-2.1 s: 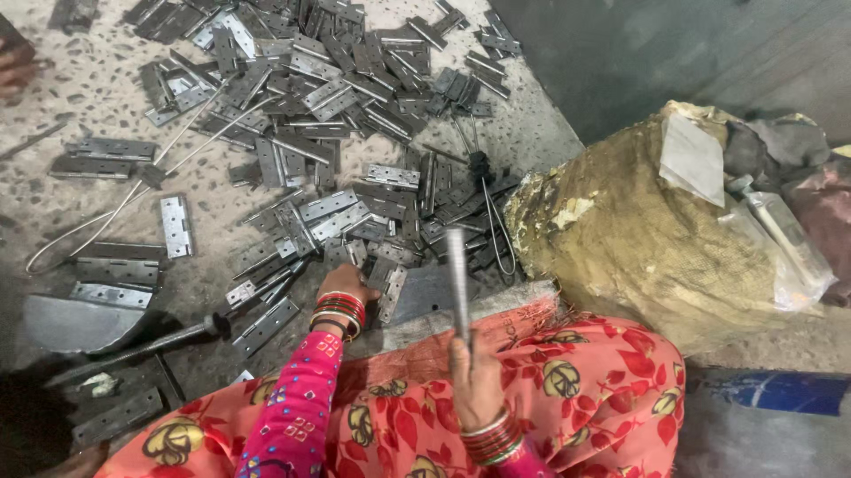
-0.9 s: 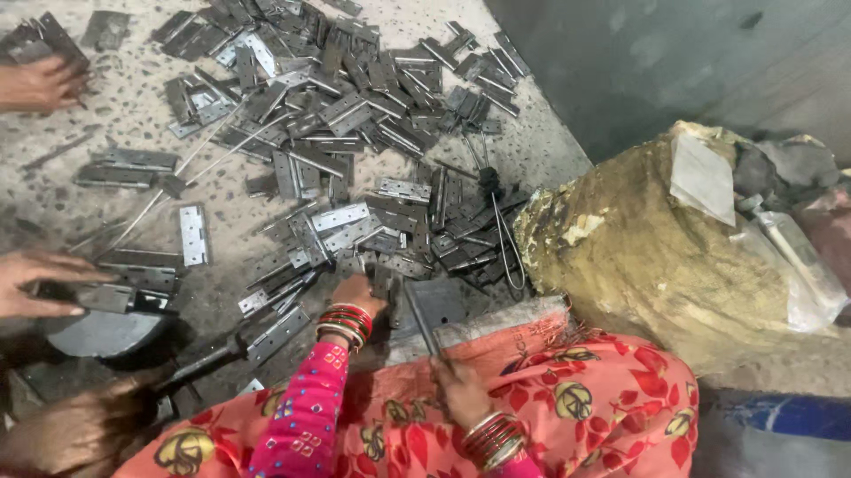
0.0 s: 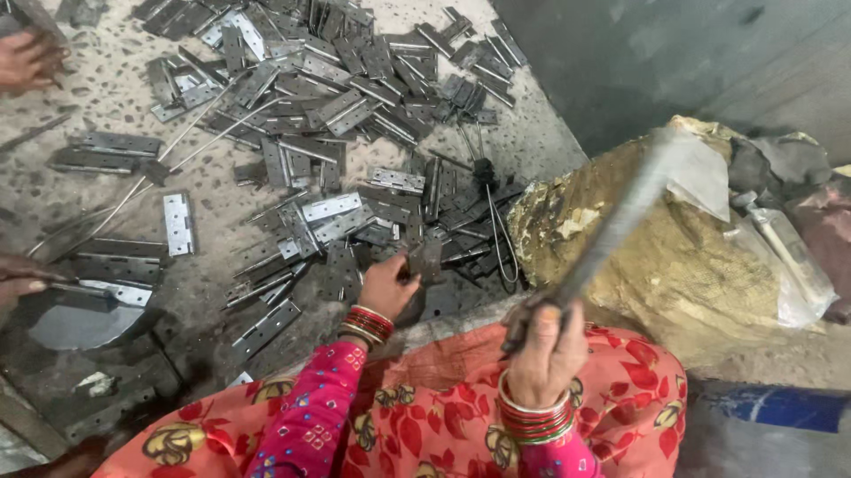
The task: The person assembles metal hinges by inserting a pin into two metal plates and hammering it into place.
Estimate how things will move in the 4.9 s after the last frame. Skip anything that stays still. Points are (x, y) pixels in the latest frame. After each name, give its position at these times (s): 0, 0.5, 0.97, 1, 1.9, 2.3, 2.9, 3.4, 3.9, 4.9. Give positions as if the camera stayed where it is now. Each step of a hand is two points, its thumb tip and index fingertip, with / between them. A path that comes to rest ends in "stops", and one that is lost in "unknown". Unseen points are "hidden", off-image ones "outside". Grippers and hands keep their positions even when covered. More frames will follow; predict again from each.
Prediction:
steel hammering rod: (592, 250) (472, 247) (446, 274) (457, 265) (604, 253) (470, 266) (469, 181) stops
metal hinge: (424, 259) (427, 272) (426, 281) (430, 275) (426, 275) (426, 277) (443, 271) (470, 226) hidden hidden
metal hinge: hidden hidden hidden hidden hidden hidden hidden hidden (417, 289) (418, 270)
left hand: (419, 276)/(410, 262) (422, 286)/(419, 272) (419, 286)/(420, 268) (420, 285)/(419, 269) (421, 286)/(419, 271) (415, 287)/(415, 261) (431, 280)/(427, 272) (373, 235)/(373, 228) (381, 241)/(380, 238) (422, 271)/(416, 266)
right hand: (542, 315)/(526, 313) (487, 312)/(490, 327) (461, 302)/(460, 325) (474, 302)/(470, 325) (533, 317)/(518, 300) (493, 286)/(485, 313) (446, 277)/(440, 271) (478, 268)/(474, 242) (420, 311)/(441, 278) (418, 294)/(426, 290)

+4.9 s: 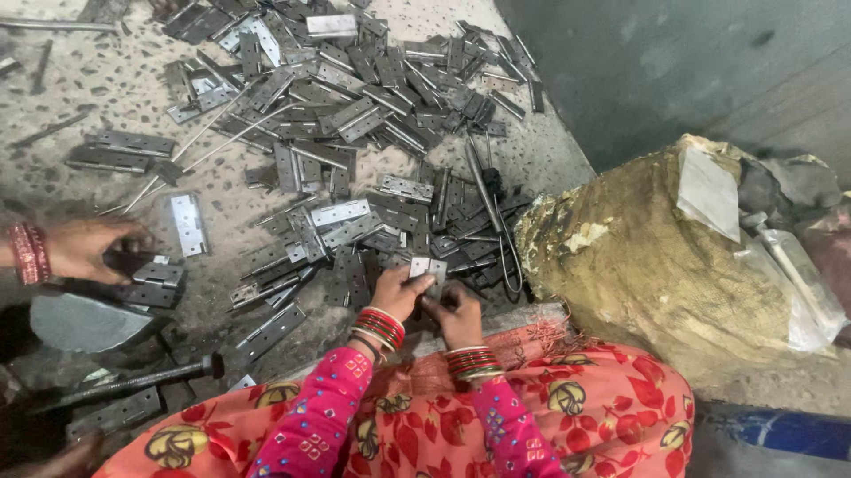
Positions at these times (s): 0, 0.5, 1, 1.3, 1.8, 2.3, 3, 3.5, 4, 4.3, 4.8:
stack of metal hinges: hidden (355, 233) (328, 226) (320, 226) (326, 228) (303, 234) (320, 237) (365, 258) (385, 261) (378, 263) (373, 267)
metal hinge: hidden hidden hidden (379, 277) (385, 231) hidden hidden hidden hidden hidden hidden
metal hinge: hidden hidden hidden hidden hidden hidden hidden (416, 296) (420, 273) (418, 275) hidden
left hand: (430, 275)/(424, 270) (344, 214)/(357, 208) (320, 205)/(333, 199) (319, 208)/(322, 203) (335, 212)/(352, 213) (310, 214)/(310, 212) (314, 213)/(308, 217) (390, 254)/(384, 254) (410, 265)/(400, 259) (402, 261)/(386, 256) (381, 246)/(377, 245)
right hand: (426, 298)/(434, 294) (404, 254)/(407, 259) (353, 278)/(387, 255) (364, 293)/(382, 273) (402, 217)/(407, 212) (347, 276)/(357, 256) (418, 247)/(426, 237) (421, 311)/(435, 293) (424, 291)/(426, 284) (439, 284)/(435, 277) (403, 232)/(412, 219)

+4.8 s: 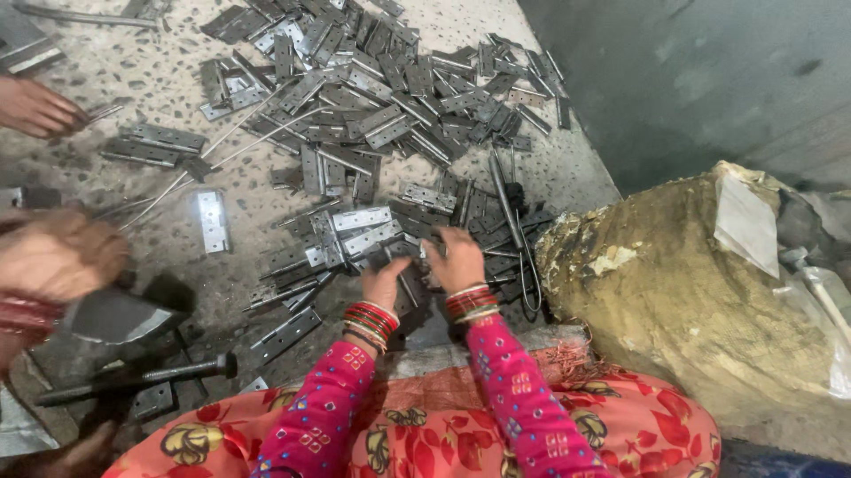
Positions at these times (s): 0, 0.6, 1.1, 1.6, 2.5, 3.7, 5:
stack of metal hinges: (394, 276) (341, 252) (368, 265) (400, 277) (424, 292) (378, 269) (355, 257)
metal hinge: hidden hidden (430, 312) (443, 293) hidden hidden hidden
left hand: (403, 255)/(399, 254) (338, 230)/(332, 229) (377, 250)/(364, 253) (425, 268)/(415, 259) (429, 261)/(430, 261) (388, 260)/(381, 256) (360, 243)/(350, 238)
right hand: (426, 242)/(436, 230) (384, 269)/(388, 252) (435, 323)/(448, 305) (443, 301)/(457, 293) (462, 292)/(462, 284) (426, 249)/(426, 234) (421, 264)/(425, 259)

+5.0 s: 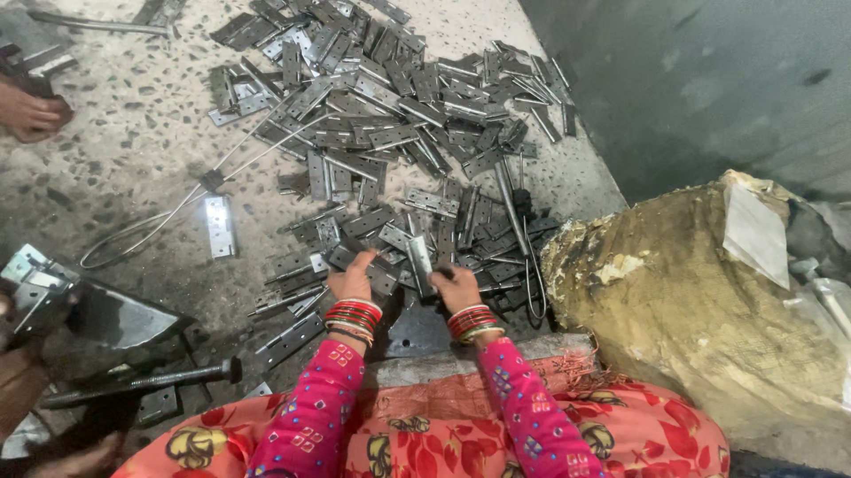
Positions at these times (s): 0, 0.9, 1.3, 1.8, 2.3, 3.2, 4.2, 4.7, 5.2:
stack of metal hinges: (363, 264) (358, 269) (358, 269) (369, 268) (402, 281) (374, 254) (353, 255) (368, 268) (395, 276)
metal hinge: hidden hidden hidden hidden (440, 301) (428, 283) hidden hidden hidden
metal hinge: hidden hidden hidden hidden hidden hidden (437, 310) (431, 315) (464, 274)
left hand: (369, 250)/(358, 245) (363, 249)/(354, 248) (364, 247)/(355, 244) (375, 252)/(365, 251) (417, 261)/(403, 276) (376, 239)/(383, 237) (354, 237)/(348, 232) (373, 245)/(363, 246) (400, 251)/(403, 255)
right hand: (429, 272)/(432, 266) (465, 298)/(479, 286) (416, 286)/(420, 271) (473, 257)/(487, 249) (447, 311)/(463, 297) (426, 295)/(435, 280) (445, 326)/(458, 301) (432, 336)/(449, 313) (460, 283)/(474, 274)

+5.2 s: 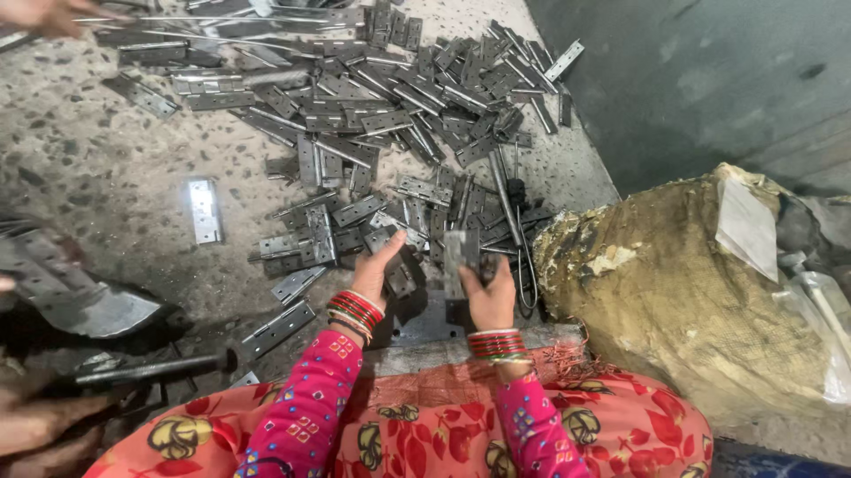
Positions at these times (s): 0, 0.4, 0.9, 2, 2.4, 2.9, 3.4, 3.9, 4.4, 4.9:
steel hammering rod: (505, 199) (505, 199) (503, 206) (533, 274) (460, 298) (459, 291) (478, 290) (465, 296) (476, 276) (487, 273)
stack of metal hinges: (392, 262) (416, 269) (457, 302) (445, 295) (439, 290) (440, 284) (445, 285) (447, 289) (445, 278) (441, 286)
left hand: (398, 236)/(401, 240) (421, 259)/(425, 257) (471, 320)/(457, 280) (457, 309)/(447, 274) (457, 310)/(442, 265) (456, 310)/(437, 263) (455, 307)/(444, 264) (458, 310)/(445, 262) (456, 310)/(442, 260) (454, 309)/(447, 271)
right hand: (457, 270)/(471, 261) (490, 246)/(505, 250) (501, 234)/(512, 240) (531, 333)/(526, 324) (476, 330)/(479, 317) (476, 333)/(475, 328) (492, 334)/(485, 327) (487, 333)/(486, 318) (496, 334)/(497, 319) (503, 338)/(501, 325)

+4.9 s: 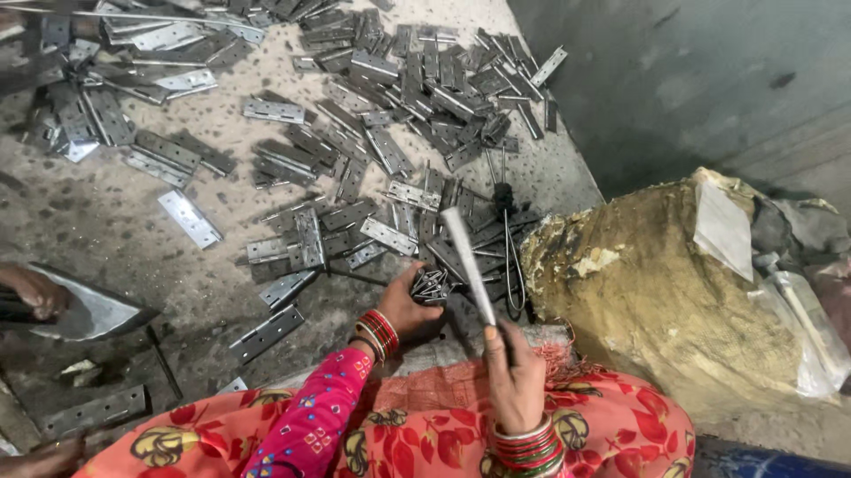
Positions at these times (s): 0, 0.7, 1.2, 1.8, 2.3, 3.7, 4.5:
steel hammering rod: (473, 274) (433, 288) (432, 292) (460, 275) (499, 245) (370, 267) (370, 267)
left hand: (442, 309)/(435, 272) (441, 306)/(429, 266) (441, 306)/(429, 264) (442, 306)/(425, 258) (437, 283)/(421, 260) (322, 308)/(330, 296) (480, 280)/(481, 265)
right hand: (490, 337)/(488, 324) (457, 331)/(461, 318) (456, 333)/(459, 325) (483, 312)/(475, 313) (493, 292)/(512, 279) (797, 293)/(726, 266) (569, 277)/(574, 275)

